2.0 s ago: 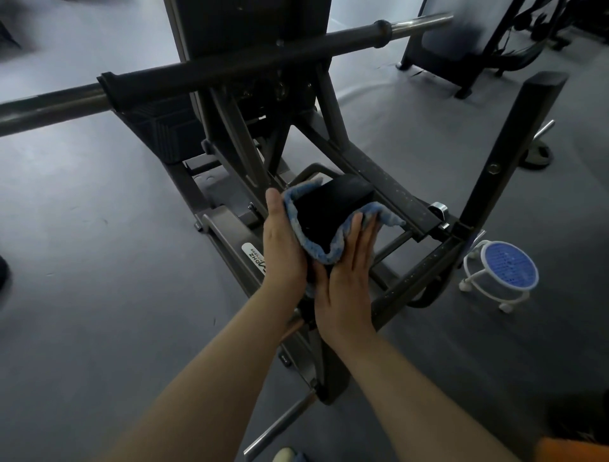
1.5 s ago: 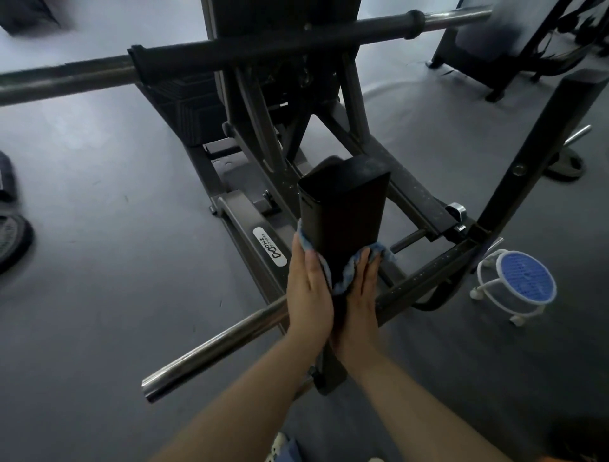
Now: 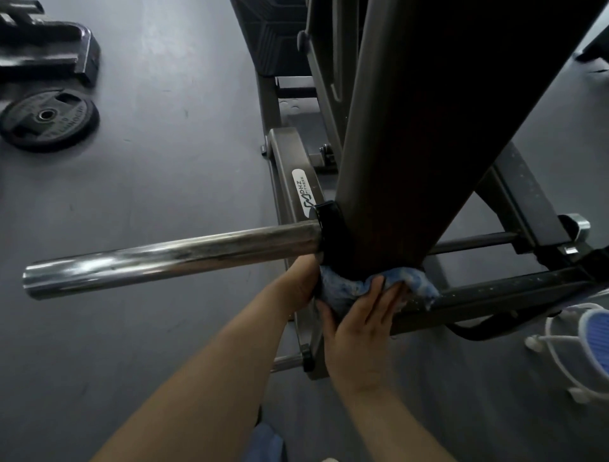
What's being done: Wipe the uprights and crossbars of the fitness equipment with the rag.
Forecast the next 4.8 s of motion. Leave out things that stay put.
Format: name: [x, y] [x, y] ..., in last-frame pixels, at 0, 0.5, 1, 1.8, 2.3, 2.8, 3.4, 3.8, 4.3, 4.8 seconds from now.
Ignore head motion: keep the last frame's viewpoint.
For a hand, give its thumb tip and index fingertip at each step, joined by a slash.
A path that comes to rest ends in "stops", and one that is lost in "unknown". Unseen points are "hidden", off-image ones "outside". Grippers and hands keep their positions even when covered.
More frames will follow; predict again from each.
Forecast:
blue patterned rag: [366, 287] [386, 261] [357, 311] [370, 299] [399, 268] [394, 280] [412, 224] [397, 251] [388, 287] [380, 282]
right hand: [327, 294]/[381, 268] [341, 276]/[411, 242] [329, 316]/[386, 297] [389, 267]/[386, 246] [426, 215]/[434, 208] [386, 222]/[388, 234] [376, 164]/[374, 183] [354, 215]/[367, 232] [376, 249]/[370, 276] [368, 237]/[349, 260]

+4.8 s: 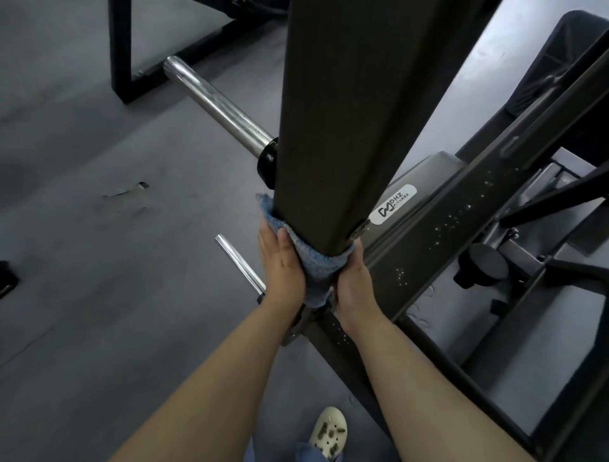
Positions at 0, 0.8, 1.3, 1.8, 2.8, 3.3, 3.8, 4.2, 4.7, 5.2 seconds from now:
blue patterned rag: [314, 264] [311, 254] [296, 269] [285, 280] [286, 288] [286, 291] [287, 295] [282, 306] [281, 308] [280, 310]
left hand: [280, 221]/[268, 210] [276, 203]/[289, 200] unknown
right hand: [345, 232]/[316, 230] [311, 245]/[364, 238] unknown

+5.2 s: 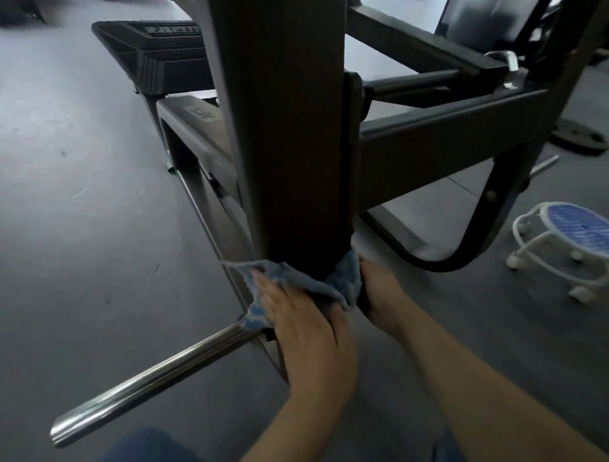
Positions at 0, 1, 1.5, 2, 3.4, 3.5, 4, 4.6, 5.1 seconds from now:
blue patterned rag: [300, 284] [301, 269] [316, 296] [340, 287] [310, 343] [309, 353] [320, 342] [320, 348] [309, 342]
left hand: [338, 296]/[274, 267] [341, 249]/[293, 247] [340, 296]/[317, 289] [345, 316]/[353, 311] [326, 313]/[293, 359] [327, 326]/[290, 368] [333, 324]/[288, 360] [275, 362]/[263, 354] [276, 312]/[286, 314]
right hand: [341, 265]/[333, 263] [303, 243]/[311, 246] [308, 282]/[296, 286] [332, 255]/[332, 257] [305, 309]/[304, 328] [310, 321]/[311, 337] [315, 300]/[309, 315] [335, 328]/[329, 329] [325, 362]/[305, 330]

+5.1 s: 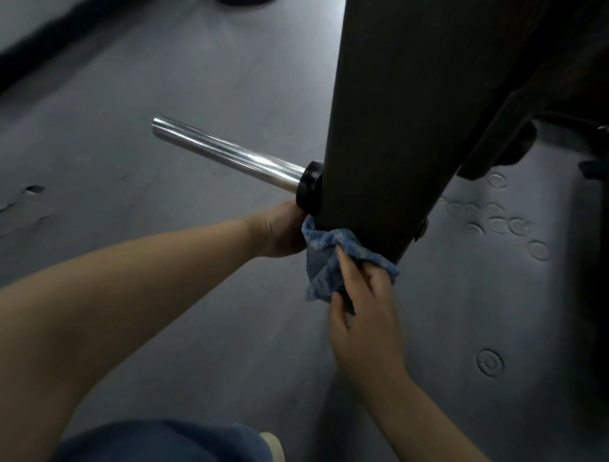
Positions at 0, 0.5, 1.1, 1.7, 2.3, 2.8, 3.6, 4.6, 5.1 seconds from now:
blue patterned rag: [338, 259] [318, 283] [335, 259] [328, 293] [340, 304] [339, 311] [339, 300] [334, 320] [345, 305]
left hand: [341, 206]/[349, 219] [326, 270]/[330, 273] [344, 207]/[350, 218] [322, 263]/[326, 264] [327, 262]/[342, 278] [321, 264]/[337, 278] [324, 295]/[339, 247] [332, 313]/[337, 293] [330, 305]/[348, 279]
right hand: [331, 290]/[341, 241] [310, 315]/[308, 264] [335, 306]/[347, 248] [331, 322]/[326, 303] [327, 334]/[350, 299] [365, 300]/[369, 284] [345, 302]/[366, 272] [352, 307]/[354, 299] [365, 312]/[365, 298]

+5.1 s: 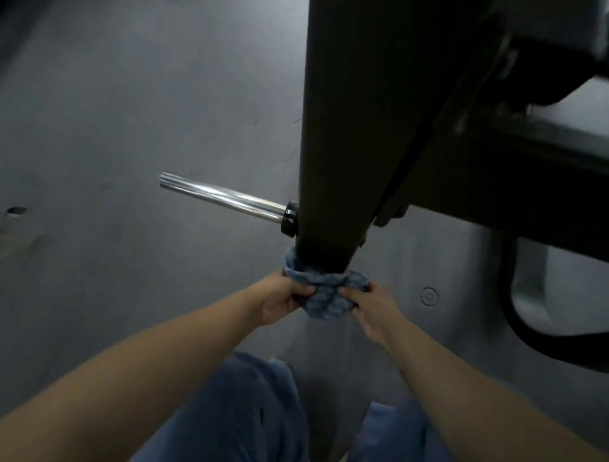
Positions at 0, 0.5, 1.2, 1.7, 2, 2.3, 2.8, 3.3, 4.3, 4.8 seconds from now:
blue patterned rag: [324, 289] [436, 311] outside outside outside outside outside [557, 6] outside outside
left hand: [314, 292]/[323, 272] [411, 316]/[420, 271] outside outside outside outside outside outside outside outside
right hand: [337, 291]/[337, 280] [467, 313]/[468, 290] outside outside outside outside outside outside/[590, 25] outside/[547, 1] outside

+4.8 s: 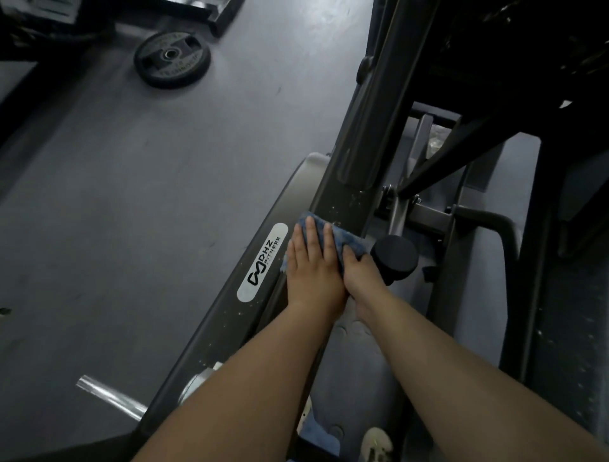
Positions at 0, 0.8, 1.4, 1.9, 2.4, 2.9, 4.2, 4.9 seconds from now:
blue patterned rag: [324, 243] [319, 275] [296, 341] [339, 219] [339, 224] [277, 372] [307, 284] [337, 210]
left hand: [344, 267]/[321, 217] [337, 297]/[310, 250] [280, 337]/[269, 290] [343, 225]/[321, 192] [319, 239]/[309, 216] [277, 388]/[245, 345] [344, 312]/[321, 260] [372, 241]/[360, 204]
right hand: [343, 245]/[344, 251] [332, 268]/[348, 265] [301, 364]/[321, 328] [346, 226]/[358, 194] [323, 251]/[339, 214] [284, 414]/[290, 357] [343, 301]/[319, 292] [377, 192]/[386, 173]

